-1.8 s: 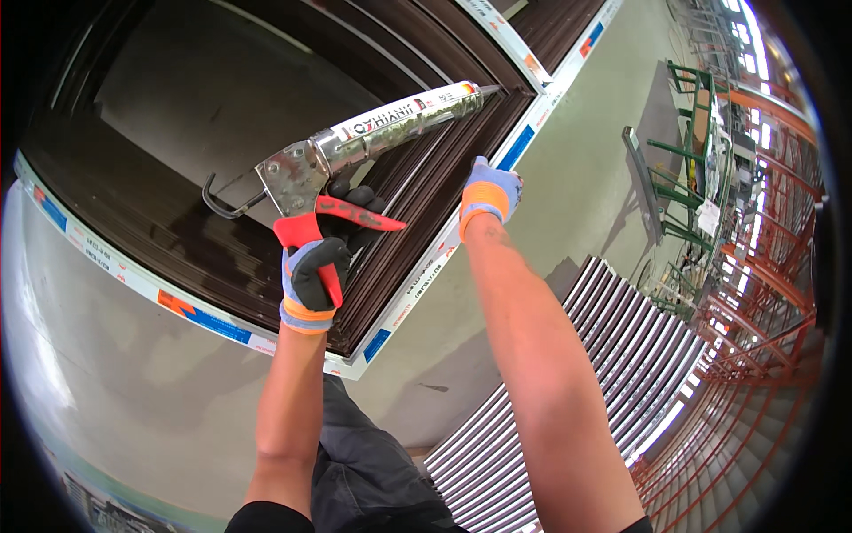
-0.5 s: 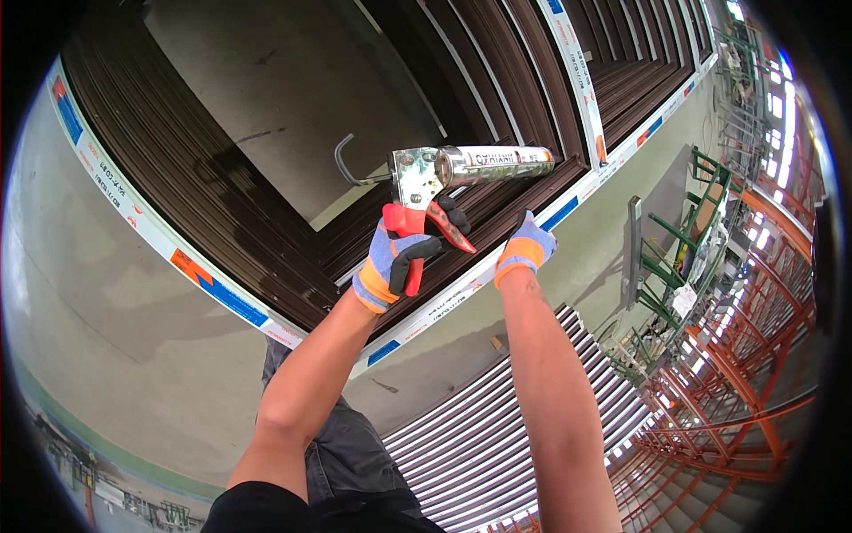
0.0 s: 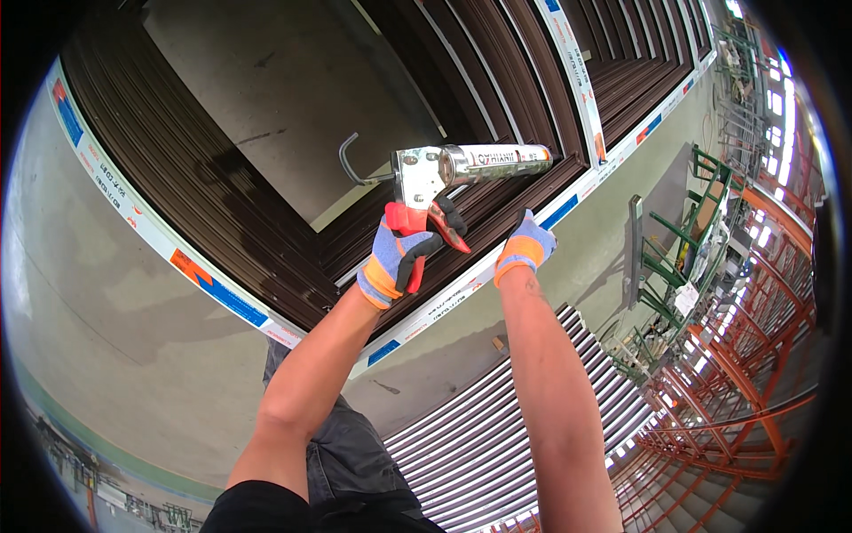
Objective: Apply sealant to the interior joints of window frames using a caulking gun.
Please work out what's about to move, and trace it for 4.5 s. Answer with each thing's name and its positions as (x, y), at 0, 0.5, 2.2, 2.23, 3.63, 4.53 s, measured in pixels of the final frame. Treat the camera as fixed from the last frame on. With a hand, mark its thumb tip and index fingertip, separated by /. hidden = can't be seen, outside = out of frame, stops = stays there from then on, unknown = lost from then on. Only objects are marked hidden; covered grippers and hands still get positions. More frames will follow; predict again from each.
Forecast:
metal caulking gun with red handle: (453, 165) (454, 160) (293, 257) (286, 262) (600, 330) (701, 163)
left hand: (435, 243)/(449, 207) (432, 237)/(446, 212) (285, 379)/(289, 303) (281, 386)/(285, 310) (574, 387)/(594, 359) (688, 183)/(699, 157)
right hand: (528, 207)/(536, 232) (528, 207)/(535, 234) (522, 193)/(523, 209) (522, 195)/(523, 209) (556, 388)/(572, 341) (705, 217)/(692, 184)

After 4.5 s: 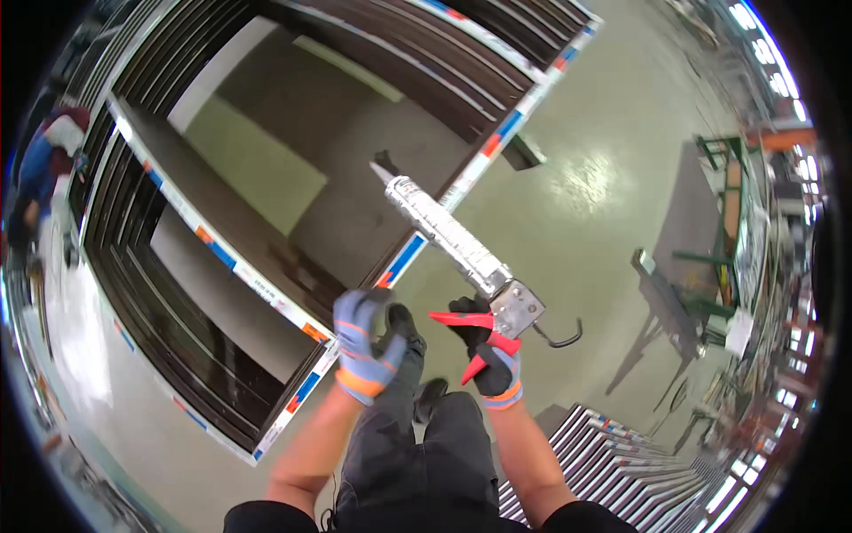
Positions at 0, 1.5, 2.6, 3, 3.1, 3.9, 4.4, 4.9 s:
metal caulking gun with red handle: (482, 269) (399, 214) (386, 219) (385, 224) (386, 222) (397, 219) (372, 214) (372, 218)
left hand: (392, 335)/(381, 303) (238, 234)/(218, 254) (235, 236)/(217, 253) (236, 234)/(216, 252) (236, 233)/(217, 251) (235, 237)/(213, 255) (230, 249)/(210, 268) (230, 248)/(210, 266)
right hand: (489, 352)/(481, 305) (446, 181)/(417, 193) (420, 190)/(411, 205) (418, 192)/(414, 209) (419, 192)/(413, 209) (445, 185)/(422, 191) (411, 178)/(399, 201) (410, 187)/(397, 210)

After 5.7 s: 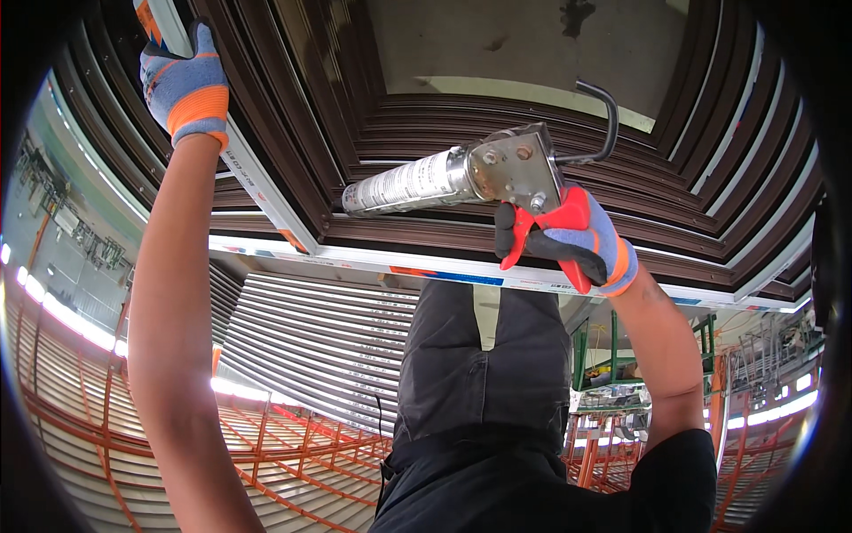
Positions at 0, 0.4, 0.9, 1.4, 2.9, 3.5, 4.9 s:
metal caulking gun with red handle: (455, 176) (450, 181) (447, 188) (449, 192) (647, 270) (688, 175) (723, 220)
left hand: (206, 25)/(162, 43) (206, 21)/(164, 38) (208, 19)/(161, 40) (197, 21)/(149, 40) (567, 345)/(600, 283) (580, 265)/(623, 198) (680, 245)/(685, 221)
right hand: (538, 245)/(508, 228) (536, 253)/(502, 226) (525, 264)/(492, 212) (527, 271)/(494, 221) (556, 304)/(625, 289) (650, 235)/(669, 227) (628, 240)/(641, 232)

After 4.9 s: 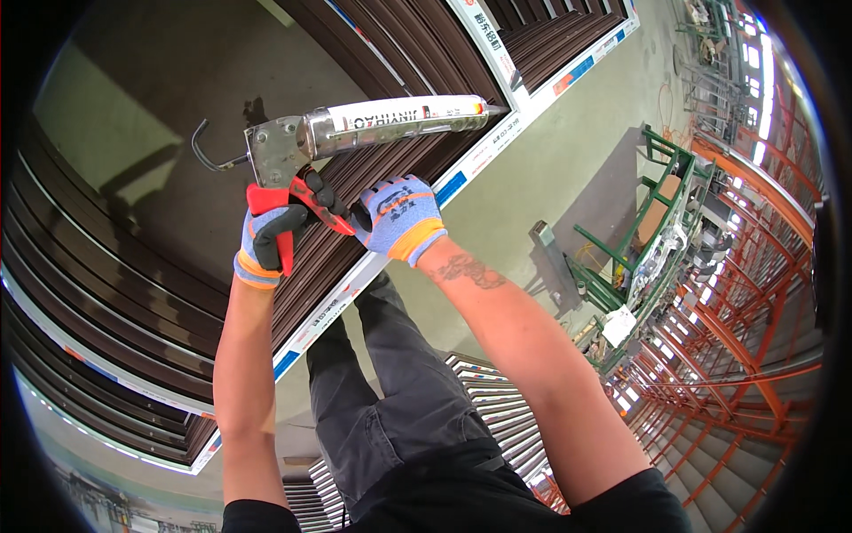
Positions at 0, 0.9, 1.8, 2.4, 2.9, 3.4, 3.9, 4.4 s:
metal caulking gun with red handle: (330, 132) (330, 135) (319, 138) (295, 156) (311, 141) (320, 136) stops
left hand: (296, 214)/(314, 182) (300, 223)/(317, 191) (293, 237)/(309, 192) (282, 235)/(307, 222) (301, 218)/(316, 201) (308, 210)/(320, 193) (303, 214)/(320, 200) (308, 207)/(315, 201)
right hand: (356, 227)/(372, 205) (359, 222)/(373, 201) (359, 218)/(374, 199) (371, 210)/(386, 204) stops

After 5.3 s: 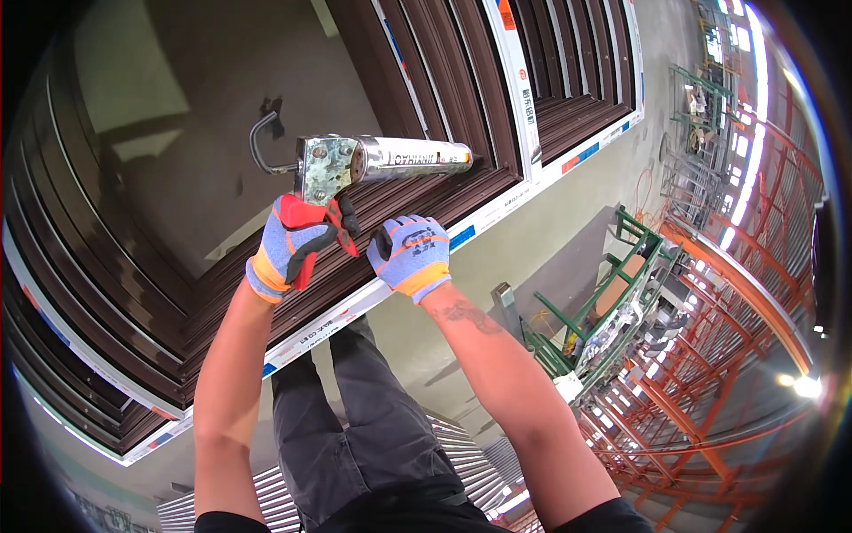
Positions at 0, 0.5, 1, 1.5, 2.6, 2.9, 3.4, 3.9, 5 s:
metal caulking gun with red handle: (370, 159) (344, 164) (413, 261) (594, 285) (604, 129) (625, 108) (633, 117) (620, 125) (615, 121)
left hand: (332, 233)/(341, 226) (289, 279)/(313, 253) (410, 357)/(410, 314) (567, 347)/(587, 316) outside outside outside outside outside
right hand: (373, 243)/(391, 239) (363, 235)/(379, 227) (389, 248)/(391, 224) (555, 345)/(556, 313) (620, 200)/(613, 181) (651, 156)/(639, 143) (669, 148)/(655, 131) (662, 140)/(639, 125) (656, 138)/(640, 130)

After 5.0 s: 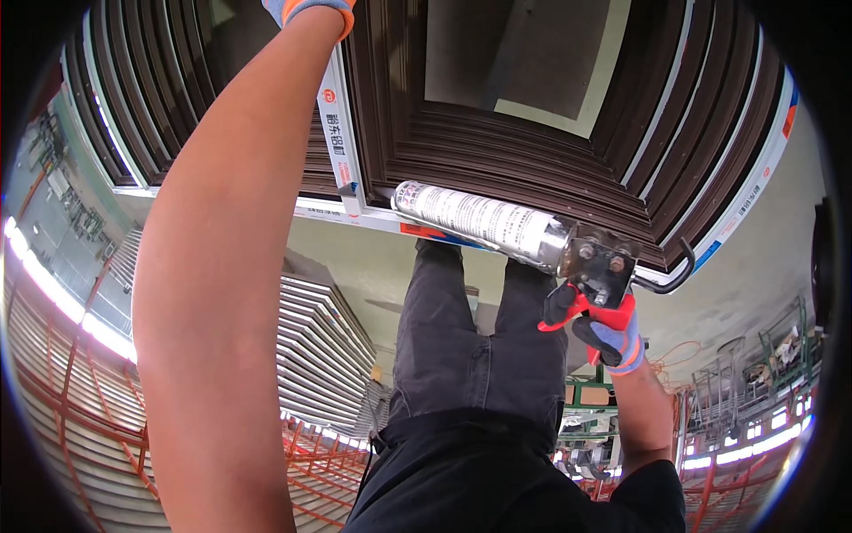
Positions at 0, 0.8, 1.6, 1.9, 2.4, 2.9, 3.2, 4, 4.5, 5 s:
metal caulking gun with red handle: (543, 241) (545, 236) (551, 164) (546, 155) (534, 138) (531, 139) (532, 142) (539, 143) (573, 158) (644, 183)
right hand: (584, 325)/(572, 289) (590, 334)/(577, 282) (619, 237)/(585, 205) (612, 220)/(578, 196) (602, 196)/(577, 198) (599, 199)/(564, 179) (599, 205)/(564, 177) (604, 204)/(569, 177) (632, 257)/(605, 194) (590, 255)/(592, 236)

